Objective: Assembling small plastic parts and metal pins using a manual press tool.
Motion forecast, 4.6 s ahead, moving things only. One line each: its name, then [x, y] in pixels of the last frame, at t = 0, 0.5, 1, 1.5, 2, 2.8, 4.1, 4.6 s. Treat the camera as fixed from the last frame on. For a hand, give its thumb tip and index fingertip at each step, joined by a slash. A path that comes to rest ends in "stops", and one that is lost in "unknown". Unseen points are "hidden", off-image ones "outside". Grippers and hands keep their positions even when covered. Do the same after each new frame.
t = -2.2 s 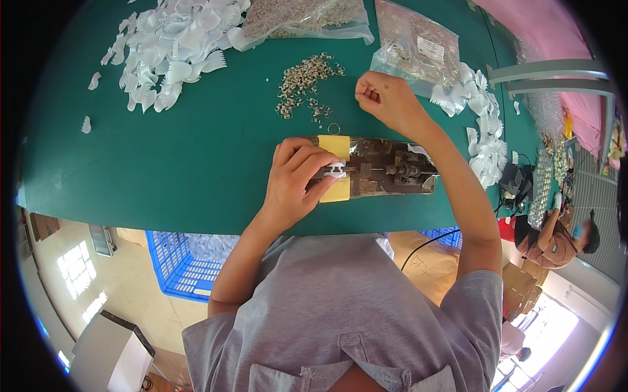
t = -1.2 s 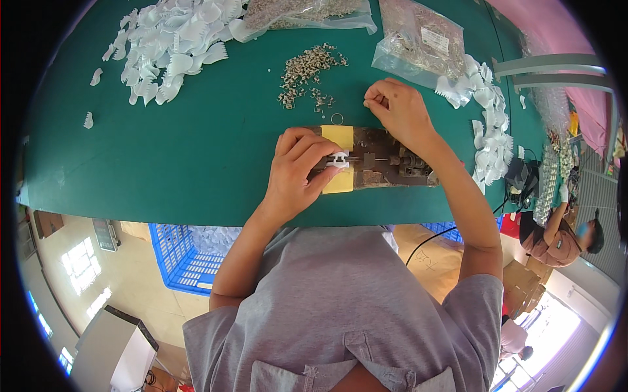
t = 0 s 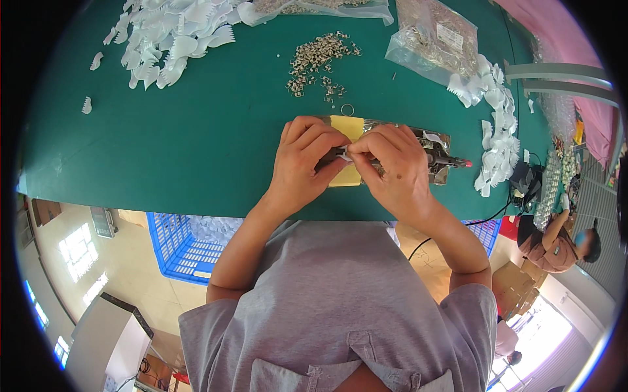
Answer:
red-handled press lever: [465, 164] [465, 164] [465, 164] [465, 164] [465, 164] [490, 170] [468, 164] [468, 164]
white plastic clip half: hidden hidden hidden hidden hidden hidden [239, 105] [334, 193]
white plastic clip half: hidden hidden hidden hidden hidden hidden [497, 145] [472, 133]
left hand: [343, 161]/[343, 145] [341, 158]/[341, 145] [338, 159]/[341, 145] [337, 158]/[341, 143] [343, 161]/[344, 145] [345, 156]/[344, 145] [218, 95]/[226, 84] [329, 197]/[340, 163]
right hand: [356, 152]/[362, 153] [398, 80]/[396, 73] [387, 77]/[392, 76] [369, 153]/[371, 145] [446, 142]/[447, 130] [521, 147]/[503, 155] [490, 148]/[484, 146] [474, 136]/[476, 125]

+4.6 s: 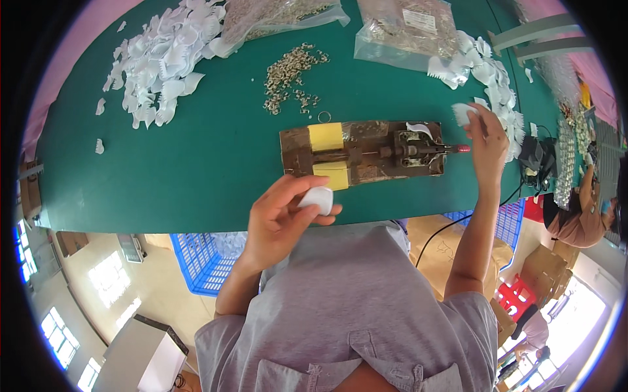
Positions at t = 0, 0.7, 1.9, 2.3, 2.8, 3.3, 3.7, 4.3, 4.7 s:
white plastic clip half: [317, 200] [331, 166] [325, 162] [321, 164] [325, 162] [329, 162] stops
white plastic clip half: [463, 114] hidden [322, 152] [322, 155] [325, 154] [329, 153] [330, 153] hidden hidden
left hand: [313, 204]/[318, 170] [321, 170]/[326, 164] [321, 168]/[319, 142] [319, 169]/[316, 153] [322, 168]/[319, 152] [326, 168]/[322, 150] stops
right hand: [466, 117]/[466, 105] [333, 158]/[324, 149] [338, 152]/[337, 147] [401, 120]/[398, 110] [478, 105]/[479, 98] [324, 99]/[319, 91] [337, 123]/[337, 119] [331, 156]/[332, 152] [332, 156]/[333, 153]

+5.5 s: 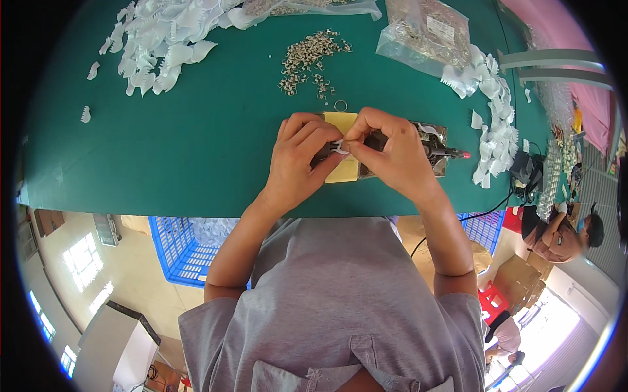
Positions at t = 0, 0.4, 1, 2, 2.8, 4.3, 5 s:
clear bag of metal pins: [425, 35] [425, 35] [425, 35] [427, 22] [429, 23] [431, 31] [431, 31]
right hand: [349, 143]/[356, 142] [345, 146]/[353, 138] [467, 100]/[467, 94] [412, 49]/[414, 42] [404, 38]/[402, 35] [406, 72]/[403, 62] [372, 149]/[370, 138]

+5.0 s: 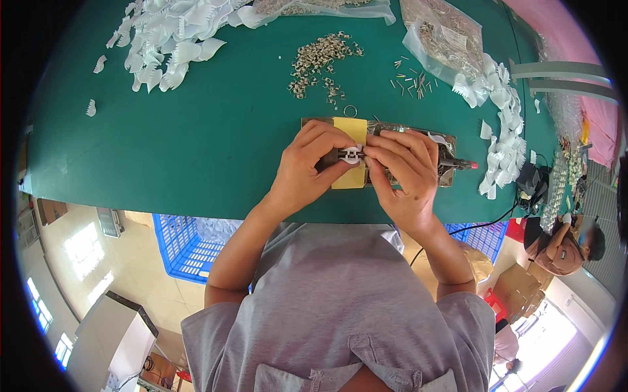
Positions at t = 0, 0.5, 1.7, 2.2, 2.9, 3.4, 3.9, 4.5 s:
white plastic clip half: hidden hidden [210, 48] [222, 67] [349, 182] [352, 174] [341, 169] [344, 160]
left hand: [350, 162]/[349, 147] [349, 159]/[345, 146] [228, 102]/[223, 84] [221, 71]/[226, 58] [335, 195]/[342, 178] [337, 180]/[350, 174] [331, 171]/[339, 164] [334, 162]/[342, 146]
right hand: [379, 156]/[377, 146] [477, 150]/[471, 158] [410, 106]/[407, 99] [386, 117]/[387, 111] [369, 129]/[367, 118] [442, 102]/[442, 98] [481, 133]/[488, 127] [472, 135]/[481, 127]

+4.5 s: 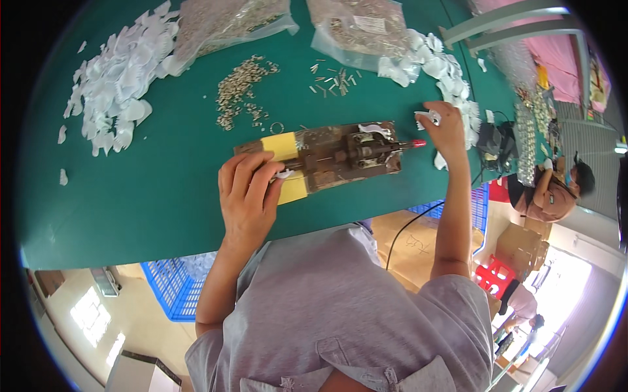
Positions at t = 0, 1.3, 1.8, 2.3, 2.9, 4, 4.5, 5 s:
white plastic clip half: [428, 119] [280, 158] [283, 161] [286, 161] stops
left hand: [278, 179]/[276, 162] [281, 173]/[266, 140] [286, 174]/[276, 149] [286, 176]/[277, 156] stops
right hand: [419, 114]/[427, 104] [296, 158]/[291, 147] [296, 160]/[289, 153] [322, 88]/[326, 88] [303, 150]/[295, 142] [317, 122]/[320, 118] [311, 115]/[316, 111] [299, 114]/[301, 109]

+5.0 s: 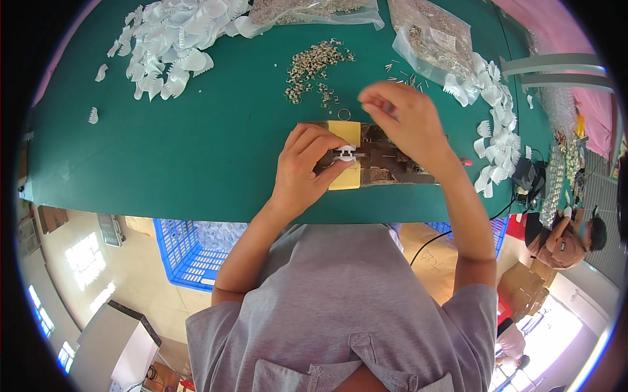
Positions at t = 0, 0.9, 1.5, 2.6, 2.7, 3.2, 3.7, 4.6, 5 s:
red-handled press lever: [467, 163] [467, 163] [467, 163] [467, 163] [467, 163] [489, 166] stops
white plastic clip half: hidden hidden hidden hidden hidden hidden hidden [176, 78] [212, 50]
left hand: [346, 164]/[341, 147] [349, 164]/[340, 148] [348, 164]/[340, 149] [345, 163]/[342, 148] [344, 163]/[341, 148] [341, 156]/[340, 148] [357, 166]/[352, 154] [187, 76]/[178, 65] [208, 60]/[204, 55]
right hand: [367, 107]/[370, 103] [355, 146]/[359, 143] [355, 149]/[359, 147] [357, 154]/[359, 147] [361, 152]/[363, 144] [505, 151]/[492, 152] [503, 162]/[492, 155] [472, 150]/[461, 145] [472, 157]/[458, 157]

